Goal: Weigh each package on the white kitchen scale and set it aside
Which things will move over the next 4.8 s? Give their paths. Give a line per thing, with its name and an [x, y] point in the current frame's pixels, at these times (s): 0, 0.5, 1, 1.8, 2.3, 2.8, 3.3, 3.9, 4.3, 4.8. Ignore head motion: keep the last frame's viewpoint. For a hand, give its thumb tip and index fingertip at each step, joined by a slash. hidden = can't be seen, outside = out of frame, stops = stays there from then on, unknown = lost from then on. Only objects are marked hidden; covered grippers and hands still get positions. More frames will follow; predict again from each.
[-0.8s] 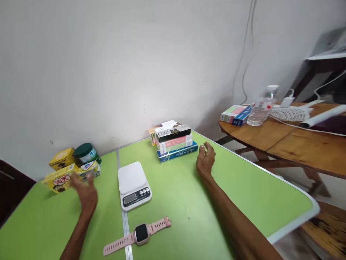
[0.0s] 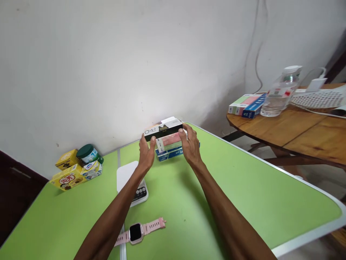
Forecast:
black and white PRO box: [163, 131] [124, 170] [125, 175] [122, 178] [79, 193] [79, 190] stops
pink toothpaste box: [169, 140] [169, 140] [169, 140] [169, 140] [169, 140] [169, 140] [169, 140] [169, 140] [171, 137] [136, 151]
left hand: [153, 137]/[146, 131] [109, 184]/[108, 174] [97, 188]/[102, 180] [108, 194]/[106, 182] [71, 197]/[66, 196] [72, 198]/[65, 198] [67, 199]/[52, 203] [139, 166]/[128, 153] unknown
right hand: [181, 129]/[179, 124] [136, 173]/[137, 162] [150, 168]/[150, 171] [134, 182]/[137, 171] [83, 194]/[96, 185] [84, 196]/[93, 182] [89, 195]/[99, 175] [186, 137]/[191, 131] [188, 134]/[186, 132] [155, 152]/[153, 147]

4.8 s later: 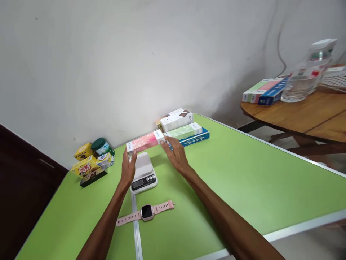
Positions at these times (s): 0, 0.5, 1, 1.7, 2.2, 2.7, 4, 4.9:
pink toothpaste box: [145, 142] [134, 166] [136, 165] [118, 164] [91, 174] [87, 175] stops
light green toothpaste box: [183, 131] [183, 131] [183, 131] [183, 131] [183, 131] [183, 131] [182, 134] [137, 163]
left hand: [135, 150]/[132, 145] [122, 178]/[119, 171] [120, 179]/[115, 173] [108, 181]/[103, 172] [83, 182]/[76, 180] [80, 182]/[70, 186] unknown
right hand: [163, 141]/[161, 138] [150, 162]/[150, 163] [159, 158]/[160, 165] [130, 163]/[131, 156] unknown

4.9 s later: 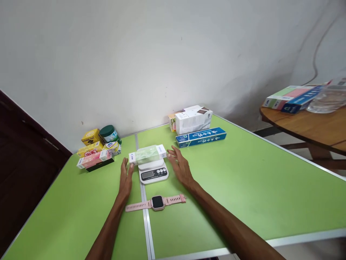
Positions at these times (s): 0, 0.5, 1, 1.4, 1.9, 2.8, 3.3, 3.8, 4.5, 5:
light green toothpaste box: [148, 154] [148, 155] [146, 156] [104, 155] [90, 154] stops
blue toothpaste box: [201, 137] [201, 137] [201, 137] [201, 137] [201, 137] [201, 137] [201, 137] [176, 138] [148, 156] [148, 156]
left hand: [131, 163]/[125, 157] [118, 164]/[116, 161] [130, 167]/[129, 157] [94, 159]/[89, 155] [84, 160]/[78, 158] [169, 143]/[159, 137] [187, 136]/[174, 135] [158, 148]/[146, 139] [120, 163]/[117, 159] [117, 165]/[114, 161]
right hand: [169, 155]/[169, 146] [173, 152]/[174, 148] [160, 158]/[161, 150] [115, 157]/[120, 148] [92, 151]/[104, 147] [228, 131]/[230, 130] [231, 130]/[226, 129] [212, 140]/[205, 131] [176, 151]/[177, 148] [174, 156]/[176, 152]

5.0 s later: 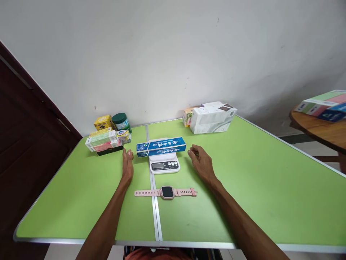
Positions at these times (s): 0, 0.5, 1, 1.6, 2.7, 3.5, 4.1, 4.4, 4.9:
blue toothpaste box: [161, 147] [161, 147] [139, 140] [100, 134] stops
large white carton: [212, 119] [212, 119] [212, 119] [212, 119] [212, 119] [202, 119] [161, 137] stops
left hand: [128, 152]/[125, 148] [138, 155]/[130, 146] [123, 149]/[115, 142] [88, 137]/[85, 139] [200, 125]/[185, 116] [193, 133]/[181, 116] [152, 155]/[145, 139] [143, 157]/[136, 146] [140, 154]/[136, 149]
right hand: [188, 151]/[189, 147] [188, 149]/[185, 143] [160, 142]/[160, 137] [111, 132]/[116, 129] [234, 120]/[239, 119] [222, 121]/[213, 124] [177, 142]/[175, 138] [189, 141]/[183, 143] [187, 142]/[182, 144]

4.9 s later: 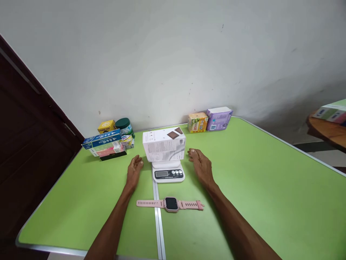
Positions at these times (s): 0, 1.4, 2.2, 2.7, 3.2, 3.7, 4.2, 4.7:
large white carton: [164, 145] [101, 158] stops
orange tissue pack: [198, 122] [198, 122] [198, 122] [199, 121] [197, 131] [177, 142] [162, 151] [163, 152]
left hand: [143, 161]/[139, 155] [103, 166]/[91, 164] [187, 139]/[172, 126] [205, 125]/[195, 116] [204, 137]/[195, 126] [182, 151]/[175, 136] [167, 159]/[160, 141] [142, 157]/[141, 155]
right hand: [192, 150]/[188, 151] [109, 172]/[114, 155] [201, 139]/[204, 133] [200, 128]/[208, 122] [203, 136]/[204, 133] [189, 151]/[186, 146] [177, 156]/[174, 150] [199, 151]/[189, 152]

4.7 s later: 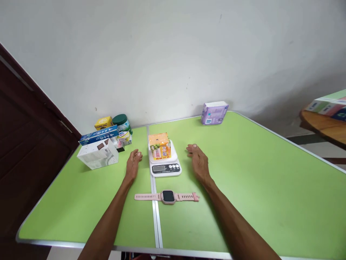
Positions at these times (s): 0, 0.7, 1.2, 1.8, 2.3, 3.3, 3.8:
orange tissue pack: [160, 147] [159, 146] [114, 163] [97, 169] stops
purple and white packet: [215, 113] [215, 113] [215, 113] [215, 113] [215, 113] [212, 113] [211, 126]
left hand: [139, 152]/[138, 150] [165, 151]/[154, 138] [119, 167]/[110, 157] [100, 171]/[87, 165] [154, 139]/[142, 128] [222, 118]/[208, 108] [212, 148]/[200, 118]
right hand: [194, 144]/[185, 147] [175, 151]/[170, 145] [119, 169]/[120, 159] [117, 176]/[116, 162] [211, 140]/[219, 134] [232, 111]/[217, 113] [233, 132]/[211, 128]

